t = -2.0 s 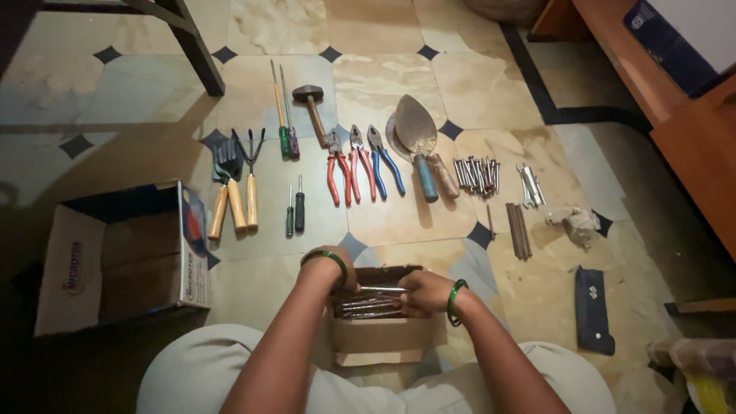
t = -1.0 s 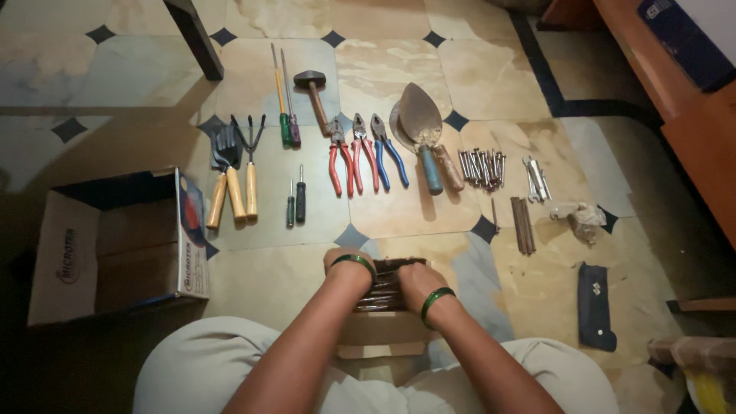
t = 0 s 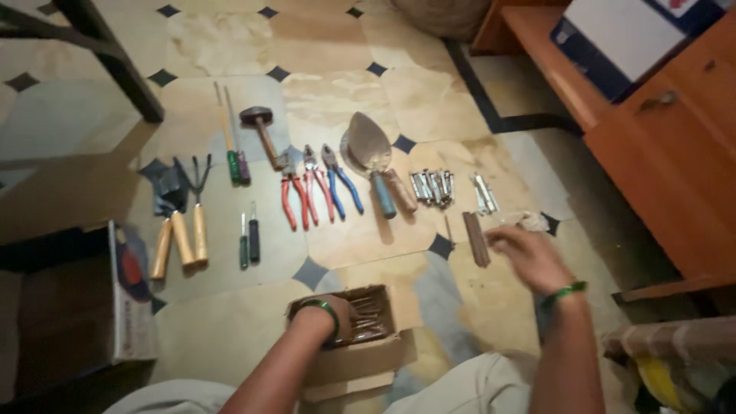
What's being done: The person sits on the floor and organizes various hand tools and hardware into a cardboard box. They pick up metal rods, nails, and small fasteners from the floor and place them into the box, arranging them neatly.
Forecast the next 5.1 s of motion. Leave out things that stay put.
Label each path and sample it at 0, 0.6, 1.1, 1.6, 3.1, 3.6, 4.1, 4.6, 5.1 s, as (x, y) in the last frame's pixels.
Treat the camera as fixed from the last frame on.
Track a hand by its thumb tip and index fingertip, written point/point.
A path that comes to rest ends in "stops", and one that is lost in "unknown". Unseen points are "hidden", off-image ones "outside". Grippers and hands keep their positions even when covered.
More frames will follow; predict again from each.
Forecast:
bundle of long rusty nails: (476, 238) (476, 238) (476, 238) (476, 238) (465, 245) (467, 252) (383, 255) (353, 299) (361, 295)
left hand: (344, 335)/(348, 328) (319, 284)/(323, 284) (333, 275)/(327, 265) (307, 241)/(303, 240) (339, 292)/(336, 273) (338, 288)/(327, 272) (331, 269)/(318, 256) (330, 268)/(317, 257) (346, 300)/(340, 292)
right hand: (502, 249)/(491, 240) (444, 256)/(443, 240) (462, 247)/(459, 242) (410, 266)/(407, 242) (465, 261)/(479, 251) (467, 262)/(474, 264) (394, 273)/(384, 259) (372, 312)/(356, 303) (377, 300)/(375, 298)

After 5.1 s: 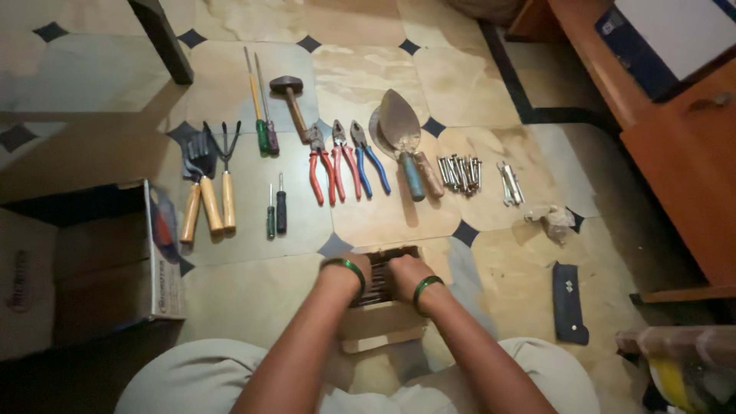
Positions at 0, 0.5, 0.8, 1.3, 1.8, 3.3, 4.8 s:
small cardboard box of nails: (381, 299) (381, 299) (381, 299) (381, 299) (381, 299) (379, 265) (435, 281)
left hand: (365, 279)/(359, 272) (378, 302)/(362, 293) (380, 320)/(367, 313) (393, 337)/(382, 304) (462, 347)/(466, 316) (513, 222)/(483, 202) (425, 145)/(416, 149)
right hand: (396, 282)/(394, 281) (392, 283)/(391, 275) (391, 280)/(390, 272) (402, 338)/(411, 299) (466, 313)/(437, 287) (434, 286)/(436, 281) (471, 183)/(466, 178)

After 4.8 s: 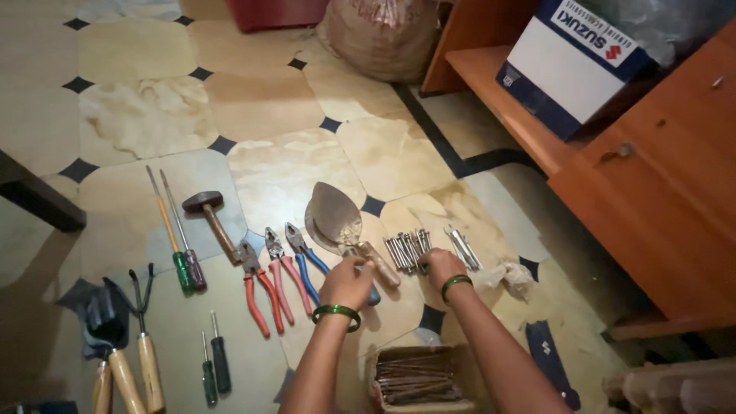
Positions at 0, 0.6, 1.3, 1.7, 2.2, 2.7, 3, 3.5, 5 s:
long metal nail: hidden (427, 242) (441, 353) (429, 370) (408, 369) (409, 364) hidden hidden hidden
left hand: (371, 263)/(362, 263) (382, 274)/(367, 270) (442, 333)/(445, 334) (409, 344)/(403, 338) (376, 326)/(364, 315) (377, 351)/(362, 343) (372, 340)/(361, 335) (379, 346)/(367, 343) (388, 348)/(371, 343)
right hand: (427, 269)/(420, 265) (428, 267)/(425, 263) (472, 390)/(467, 366) (444, 387)/(438, 378) (425, 378)/(423, 361) (434, 369)/(428, 356) (436, 365)/(428, 356) (422, 383)/(416, 370) (454, 394)/(436, 387)

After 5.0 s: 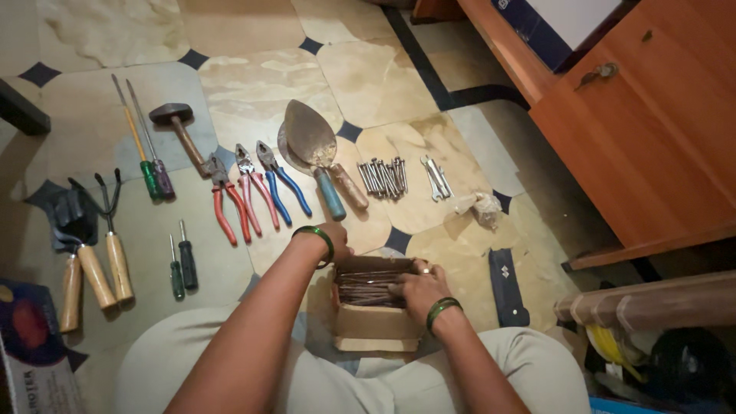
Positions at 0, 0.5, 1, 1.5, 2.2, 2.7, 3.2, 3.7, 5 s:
left hand: (351, 255)/(337, 251) (352, 256)/(337, 251) (354, 257)/(339, 253) (355, 257)/(339, 253) (366, 246)/(360, 243) (381, 290)/(384, 286) (384, 280)/(380, 277) (383, 288)/(385, 286) (391, 186)/(410, 192)
right hand: (408, 296)/(393, 290) (418, 295)/(403, 289) (405, 289)/(400, 288) (406, 291)/(409, 291) (424, 288)/(420, 282) (445, 269)/(443, 259) (452, 265)/(448, 255) (450, 263)/(448, 254) (422, 248)/(414, 201)

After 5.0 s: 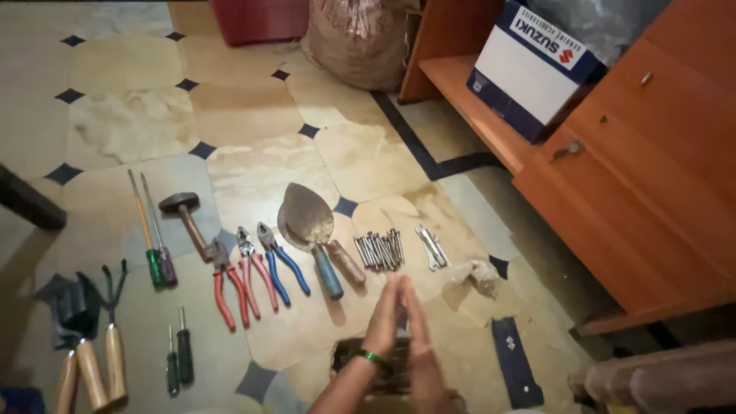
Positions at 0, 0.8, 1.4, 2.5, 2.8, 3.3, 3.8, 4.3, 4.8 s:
long metal nail: hidden hidden (403, 247) (412, 356) hidden hidden hidden hidden hidden
left hand: (389, 271)/(410, 272) (352, 232)/(366, 228) (356, 234)/(370, 232) (384, 373)/(377, 360) (379, 367)/(373, 359) (397, 371)/(395, 365) (404, 373)/(398, 365) (386, 353)/(385, 353) (412, 381)/(399, 380)
right hand: (423, 341)/(412, 288) (402, 257)/(405, 249) (396, 250)/(402, 246) (434, 365)/(431, 349) (456, 345)/(454, 326) (449, 344)/(448, 327) stops

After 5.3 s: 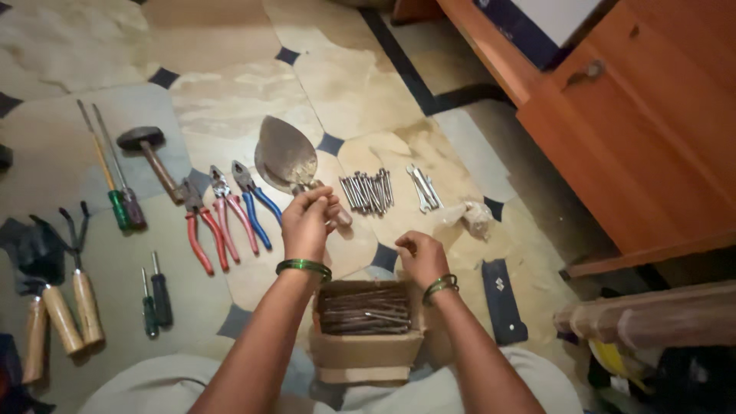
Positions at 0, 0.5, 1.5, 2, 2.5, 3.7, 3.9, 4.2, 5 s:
pair of long metal nails: hidden (372, 203) (396, 261) (387, 275) (391, 288) hidden hidden hidden hidden
left hand: (323, 198)/(330, 191) (308, 194)/(312, 186) (381, 240)/(377, 231) (384, 242)/(372, 226) (382, 273)/(381, 256) (371, 304)/(361, 298) (364, 299)/(371, 299) (356, 291)/(364, 301) (366, 291)/(371, 302)
right hand: (400, 248)/(399, 241) (369, 220)/(376, 205) (408, 276)/(411, 276) (411, 295)/(416, 294) (421, 316)/(415, 312) (429, 288)/(430, 280) stops

